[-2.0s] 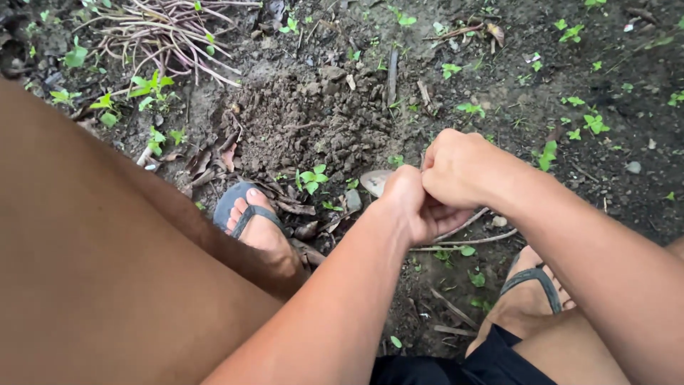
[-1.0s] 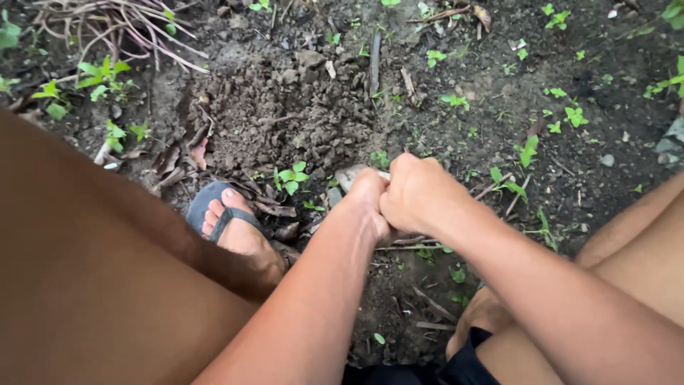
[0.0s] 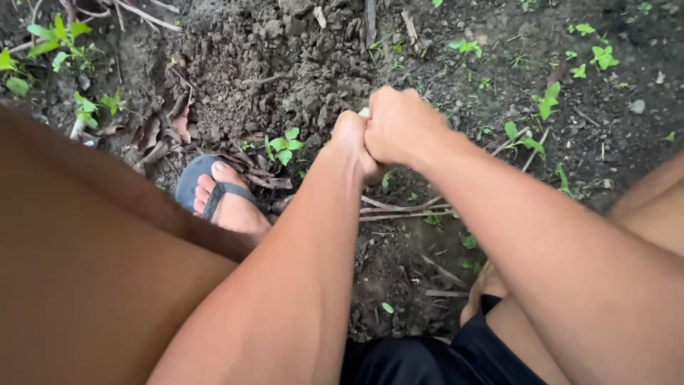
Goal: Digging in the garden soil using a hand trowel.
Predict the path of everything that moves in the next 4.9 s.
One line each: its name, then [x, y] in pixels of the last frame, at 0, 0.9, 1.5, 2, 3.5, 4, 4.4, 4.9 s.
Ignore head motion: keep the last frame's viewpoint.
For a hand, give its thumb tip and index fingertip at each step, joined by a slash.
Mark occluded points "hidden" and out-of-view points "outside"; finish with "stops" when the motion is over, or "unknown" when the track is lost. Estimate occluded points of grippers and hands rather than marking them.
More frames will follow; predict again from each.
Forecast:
hand trowel with orange handle: [366, 115] [424, 139] [407, 133] [388, 117] hidden [371, 88] [364, 89] [360, 81]
left hand: [375, 115]/[396, 107] [456, 124]/[490, 117] [432, 125]/[455, 119] [413, 108]/[431, 107] [392, 101]/[401, 103] [371, 100]/[388, 99] [353, 106]/[367, 104] [348, 101]/[368, 100]
right hand: [374, 127]/[379, 123] [459, 147]/[457, 134] [436, 141]/[430, 133] [406, 130]/[409, 125] [381, 127]/[384, 126] [372, 122]/[377, 115] [369, 134]/[369, 128] [370, 128]/[372, 114]

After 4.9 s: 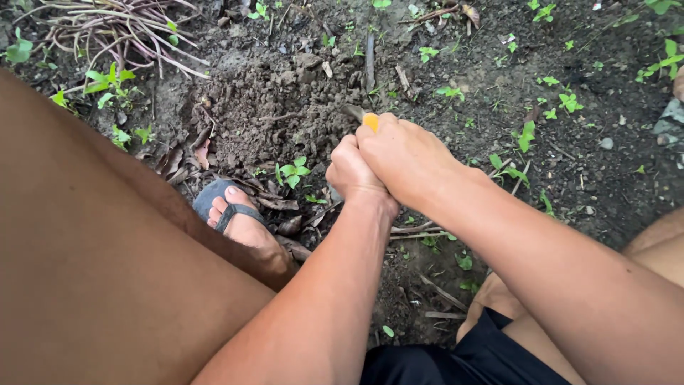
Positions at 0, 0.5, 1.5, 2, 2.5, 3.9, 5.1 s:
hand trowel with orange handle: [367, 119] [418, 96] [437, 149] [440, 148] [425, 149] [402, 149] [396, 139]
left hand: [357, 135]/[373, 135] [429, 110]/[441, 104] [466, 126]/[481, 157] [462, 134]/[485, 155] [439, 147]/[461, 160] [410, 155]/[429, 152] [408, 157]/[417, 157]
right hand: [375, 157]/[377, 145] [436, 117]/[437, 106] [462, 148]/[463, 143] [459, 155]/[464, 143] [442, 155]/[452, 156] [407, 167]/[412, 170] [403, 154]/[410, 154]

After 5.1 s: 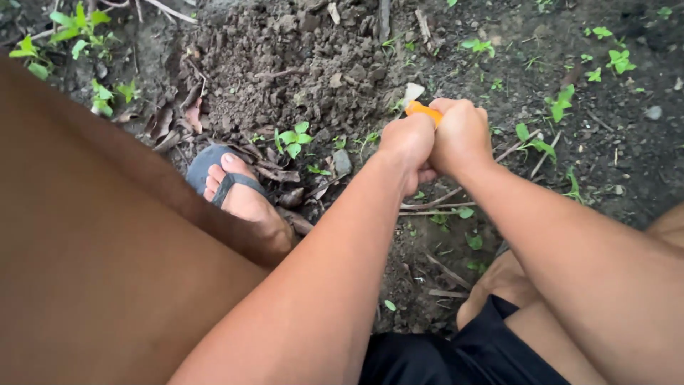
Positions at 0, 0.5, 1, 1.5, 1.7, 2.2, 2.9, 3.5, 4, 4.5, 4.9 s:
hand trowel with orange handle: [411, 105] [418, 106] [416, 107] [414, 121] [432, 90] [432, 103] [417, 110] [412, 121] [421, 110] [419, 116] [434, 102]
left hand: [425, 127]/[435, 127] [413, 114]/[429, 129] [398, 124]/[410, 129] [400, 133]/[417, 137] [398, 134]/[418, 146] [394, 138]/[408, 144] [394, 134]/[411, 147] [393, 125]/[409, 144] [396, 125]/[403, 142] [398, 123]/[408, 142] [397, 125]/[411, 144]
right hand: [419, 123]/[426, 123] [434, 110]/[425, 123] [412, 152]/[423, 138] [424, 163]/[437, 139] [450, 130]/[460, 117] [453, 137]/[444, 113] [436, 141]/[445, 114] [428, 152]/[434, 126] [434, 148]/[440, 115] [430, 154]/[438, 126] [458, 135]/[449, 112]

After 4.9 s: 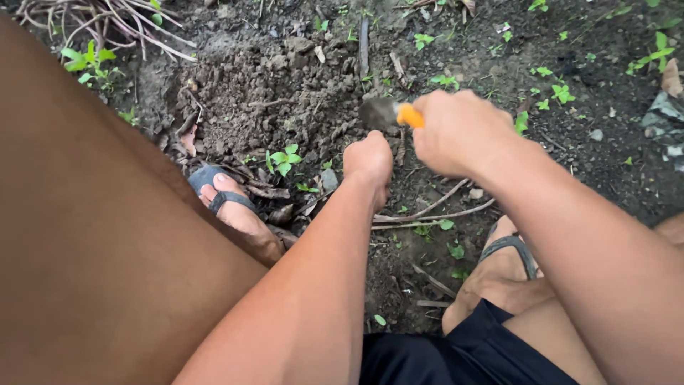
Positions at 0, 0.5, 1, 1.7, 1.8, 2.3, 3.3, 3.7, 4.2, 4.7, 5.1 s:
hand trowel with orange handle: [401, 112] [382, 119] [378, 95] [380, 97] [383, 104] [383, 114] [399, 68] [393, 102] [393, 95] [376, 63] [369, 89]
left hand: [373, 137]/[387, 155] [374, 134]/[387, 153] [373, 139]/[384, 156] [393, 109]/[405, 132] [395, 111]/[407, 133] [399, 107]/[421, 133] [426, 78]/[443, 91] [415, 110]/[427, 117] [407, 105]/[419, 111] [395, 78]/[396, 73] [384, 103]/[402, 114]
right hand: [423, 137]/[415, 121] [405, 150]/[392, 126] [404, 112]/[398, 84] [405, 110]/[402, 85] [405, 114]/[403, 93] [407, 118]/[399, 104] [417, 79]/[412, 68] [404, 107]/[412, 110] [404, 95]/[417, 103] [390, 68]/[391, 66] [379, 91]/[389, 103]

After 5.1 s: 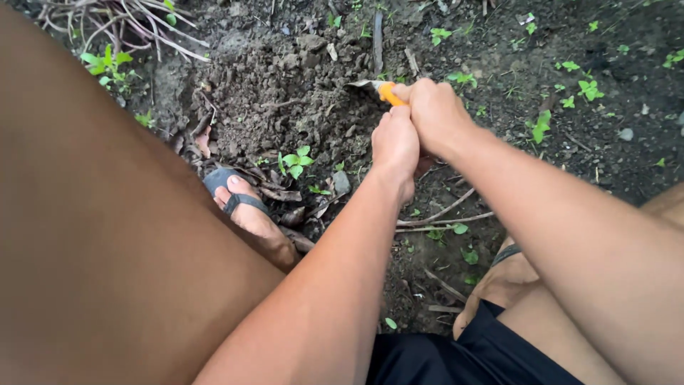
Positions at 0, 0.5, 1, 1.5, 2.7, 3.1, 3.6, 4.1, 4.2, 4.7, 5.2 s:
hand trowel with orange handle: [385, 90] [389, 79] [378, 71] [387, 97] [385, 108] [392, 89] [391, 102] [386, 111] [386, 111] [395, 113] [415, 127]
left hand: [399, 105]/[418, 116] [405, 91]/[430, 113] [399, 81]/[425, 110] [403, 97]/[427, 124] [398, 108]/[417, 139] [408, 93]/[430, 122] [403, 105]/[422, 133] [395, 116]/[413, 140] [395, 118]/[412, 141] [408, 117]/[421, 139] [436, 129]/[445, 152]
right hand: [395, 92]/[406, 104] [399, 89]/[409, 91] [398, 84]/[391, 64] [404, 103]/[391, 92] [400, 120]/[388, 109] [415, 104]/[401, 85] [404, 112]/[390, 101] [393, 128]/[388, 117] [394, 130]/[385, 113] [402, 130]/[394, 112] [426, 143]/[431, 142]

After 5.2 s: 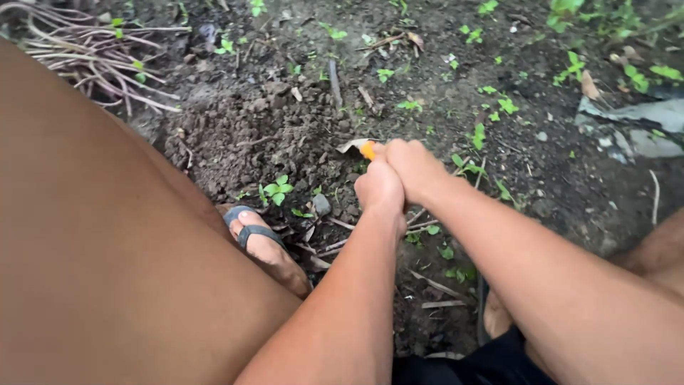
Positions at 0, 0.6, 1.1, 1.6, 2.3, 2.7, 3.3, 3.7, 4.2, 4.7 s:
hand trowel with orange handle: [366, 148] [370, 121] [364, 123] [367, 134] [355, 126] [351, 121] [353, 137] [342, 109] [330, 127] [343, 113]
left hand: [381, 147]/[395, 166] [387, 134]/[405, 151] [373, 129]/[397, 146] [380, 135]/[402, 151] [367, 135]/[386, 154] [367, 135]/[380, 156] [371, 135]/[375, 163] [384, 124]/[378, 147] [386, 129]/[374, 154] [389, 118]/[395, 144]
right hand: [378, 161]/[384, 159] [385, 140]/[385, 133] [384, 127]/[387, 133] [381, 136]/[384, 139] [373, 132]/[373, 140] [368, 135]/[369, 139] [368, 143]/[366, 142] [372, 123]/[366, 120] [359, 137]/[353, 130] [370, 126]/[367, 116]

